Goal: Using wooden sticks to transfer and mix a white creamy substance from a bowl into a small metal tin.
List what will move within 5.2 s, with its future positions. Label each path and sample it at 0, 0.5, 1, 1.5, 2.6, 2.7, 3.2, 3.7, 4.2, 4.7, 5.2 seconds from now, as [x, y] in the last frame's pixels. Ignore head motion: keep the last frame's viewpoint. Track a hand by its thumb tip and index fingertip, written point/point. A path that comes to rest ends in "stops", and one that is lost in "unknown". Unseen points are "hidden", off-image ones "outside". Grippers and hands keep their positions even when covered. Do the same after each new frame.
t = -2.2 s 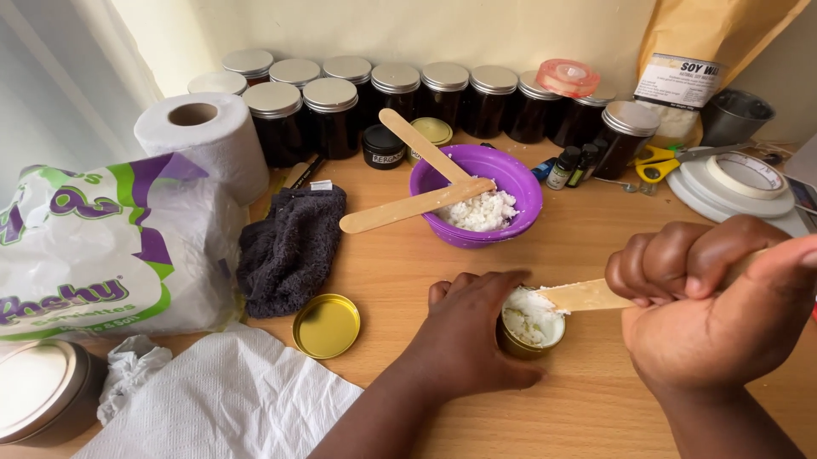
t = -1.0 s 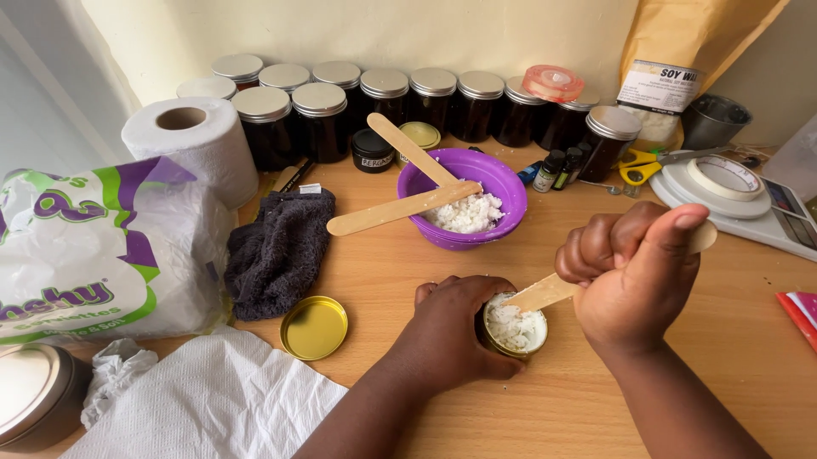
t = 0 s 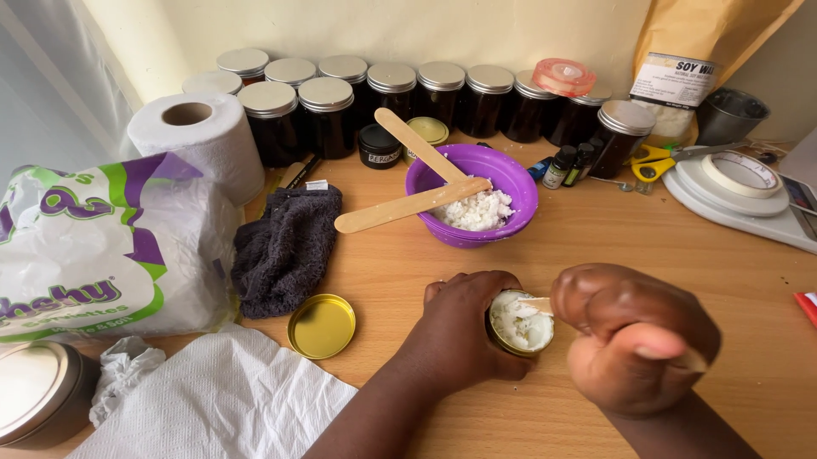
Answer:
wide wooden craft stick: [597, 325] [627, 275] [670, 279] [609, 327] [694, 281] [691, 287] [606, 310] [625, 273] [648, 271] [677, 285] [594, 327]
left hand: [527, 368]/[521, 304] [531, 373]/[523, 297] [537, 378]/[519, 260] [532, 381]/[526, 305] [542, 376]/[517, 274] [538, 373]/[526, 289] [537, 383]/[528, 298] [539, 388]/[529, 300] [510, 370]/[526, 269] [541, 378]/[520, 275] [532, 376]/[523, 297]
right hand: [666, 342]/[616, 352] [756, 206]/[674, 259] outside/[717, 281] [680, 342]/[629, 354] outside/[716, 287] outside/[706, 295] [673, 293]/[616, 318] [748, 197]/[669, 251] [793, 196]/[692, 253] outside/[708, 288] [646, 338]/[605, 347]

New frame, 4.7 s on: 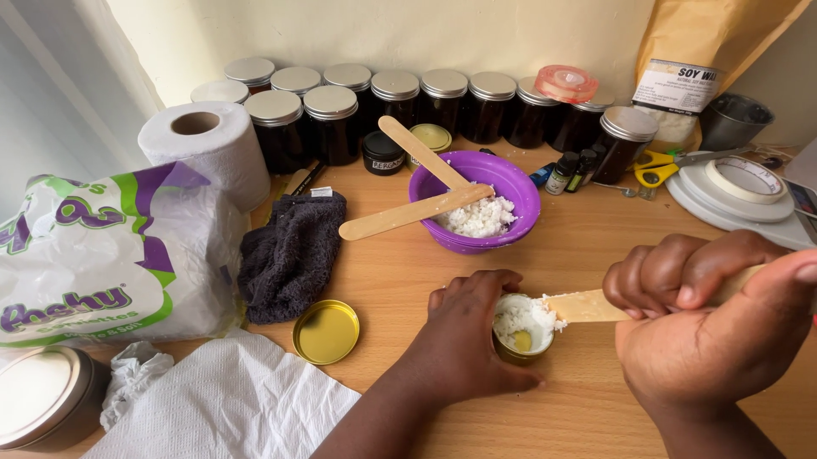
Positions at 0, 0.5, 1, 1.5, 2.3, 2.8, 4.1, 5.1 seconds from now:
wide wooden craft stick: [670, 298] [589, 339] [622, 282] [656, 301] [651, 277] [598, 349] [590, 343] [649, 322]
left hand: [540, 387]/[519, 283] [531, 384]/[523, 305] [536, 390]/[529, 309] [534, 384]/[529, 310] [516, 381]/[529, 290] [534, 395]/[531, 321] [530, 382]/[527, 313] [539, 388]/[528, 309]
right hand: outside/[702, 300] [637, 352]/[601, 358] [744, 214]/[669, 263] [778, 272]/[687, 299] [791, 208]/[696, 260] [659, 377]/[606, 369] [633, 372]/[618, 329] [760, 314]/[659, 329]

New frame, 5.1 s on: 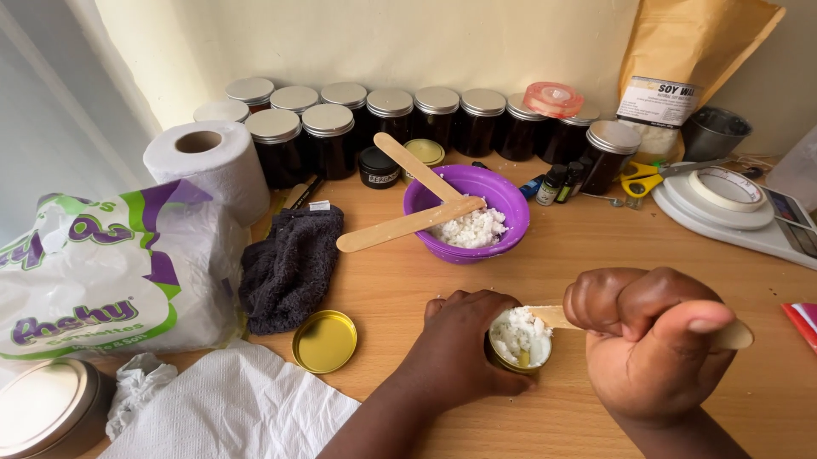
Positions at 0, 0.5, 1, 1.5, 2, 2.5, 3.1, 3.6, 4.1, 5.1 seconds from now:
wide wooden craft stick: [625, 324] [639, 315] [625, 322] [605, 284] [631, 304] [579, 333] [648, 303] [637, 309] [651, 305] [614, 292]
left hand: [532, 392]/[521, 316] [534, 394]/[522, 313] [531, 394]/[520, 319] [531, 396]/[525, 314] [533, 394]/[517, 283] [520, 394]/[524, 325] [523, 392]/[516, 278] [534, 392]/[517, 315] [533, 380]/[508, 312] [531, 393]/[527, 314]
right hand: [716, 314]/[637, 331] [744, 288]/[658, 317] [720, 306]/[646, 324] [692, 222]/[632, 266] [745, 263]/[669, 302] [626, 334]/[586, 348] [776, 265]/[683, 302] [725, 271]/[652, 310] [779, 248]/[688, 299] [719, 233]/[643, 282]

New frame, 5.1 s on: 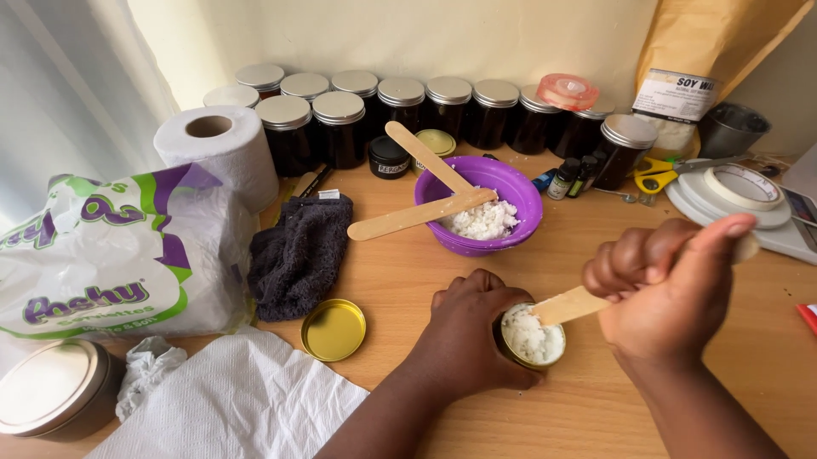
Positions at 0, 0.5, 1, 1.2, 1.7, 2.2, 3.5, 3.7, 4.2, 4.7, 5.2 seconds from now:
wide wooden craft stick: [631, 286] [641, 317] [590, 315] [640, 293] [660, 297] [660, 301] [666, 291] [670, 303] [646, 319] [677, 288] [613, 342]
left hand: [539, 387]/[536, 308] [543, 388]/[532, 313] [522, 361]/[521, 307] [520, 362]/[525, 287] [523, 384]/[525, 270] [539, 376]/[529, 307] [544, 390]/[531, 324] [546, 394]/[534, 321] [545, 392]/[535, 325] [548, 393]/[534, 314] [543, 393]/[535, 318]
right hand: [746, 226]/[660, 276] [734, 305]/[645, 330] [634, 321]/[593, 339] [759, 249]/[663, 292] [795, 245]/[682, 299] [787, 263]/[677, 304] [804, 250]/[703, 286] [796, 267]/[691, 305] [737, 306]/[659, 327] outside/[709, 280] [659, 366]/[614, 365]

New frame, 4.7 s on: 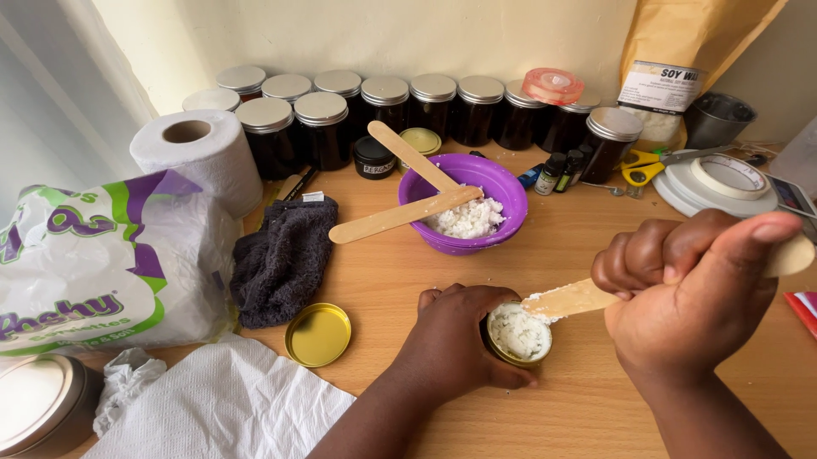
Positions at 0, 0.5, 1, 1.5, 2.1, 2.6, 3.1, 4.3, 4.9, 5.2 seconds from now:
wide wooden craft stick: [654, 283] [589, 340] [597, 280] [650, 295] [598, 281] [658, 289] [583, 330] [628, 315] [606, 327] [571, 314]
left hand: [535, 391]/[521, 312] [530, 391]/[522, 315] [529, 391]/[522, 324] [525, 387]/[518, 269] [524, 392]/[527, 312] [520, 394]/[524, 275] [529, 398]/[521, 309] [530, 390]/[522, 307] [531, 391]/[524, 321] [528, 396]/[521, 331]
right hand: [795, 233]/[687, 274] [631, 364]/[594, 363] [672, 224]/[618, 272] [777, 250]/[676, 296] [664, 225]/[611, 270] [800, 240]/[683, 288] [622, 333]/[592, 341] [731, 307]/[643, 321] [674, 338]/[617, 350] [627, 313]/[590, 328]

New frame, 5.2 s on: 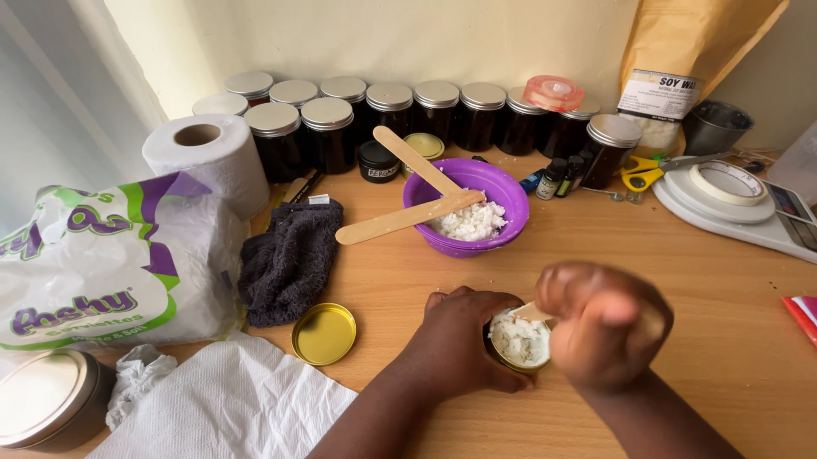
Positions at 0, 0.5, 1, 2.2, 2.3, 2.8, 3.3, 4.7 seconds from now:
small gold metal tin: [518, 340] [509, 308] [466, 177] hidden hidden hidden [514, 312] [492, 331]
wide wooden craft stick: [568, 312] [627, 255] [573, 195] [494, 260] [496, 259] [530, 235] [541, 224] [486, 256]
left hand: [527, 395]/[520, 331] [538, 353]/[516, 294] [439, 199]/[479, 138] [446, 197]/[474, 178] [455, 205]/[478, 172] [444, 199]/[452, 152] [527, 353]/[489, 289] [387, 207]/[414, 201]
right hand: [620, 311]/[586, 327] [730, 201]/[654, 231] [633, 191]/[579, 178] [490, 273]/[484, 279] [491, 271]/[487, 279] [541, 239]/[520, 247] [554, 227]/[543, 225] [480, 274]/[461, 232]

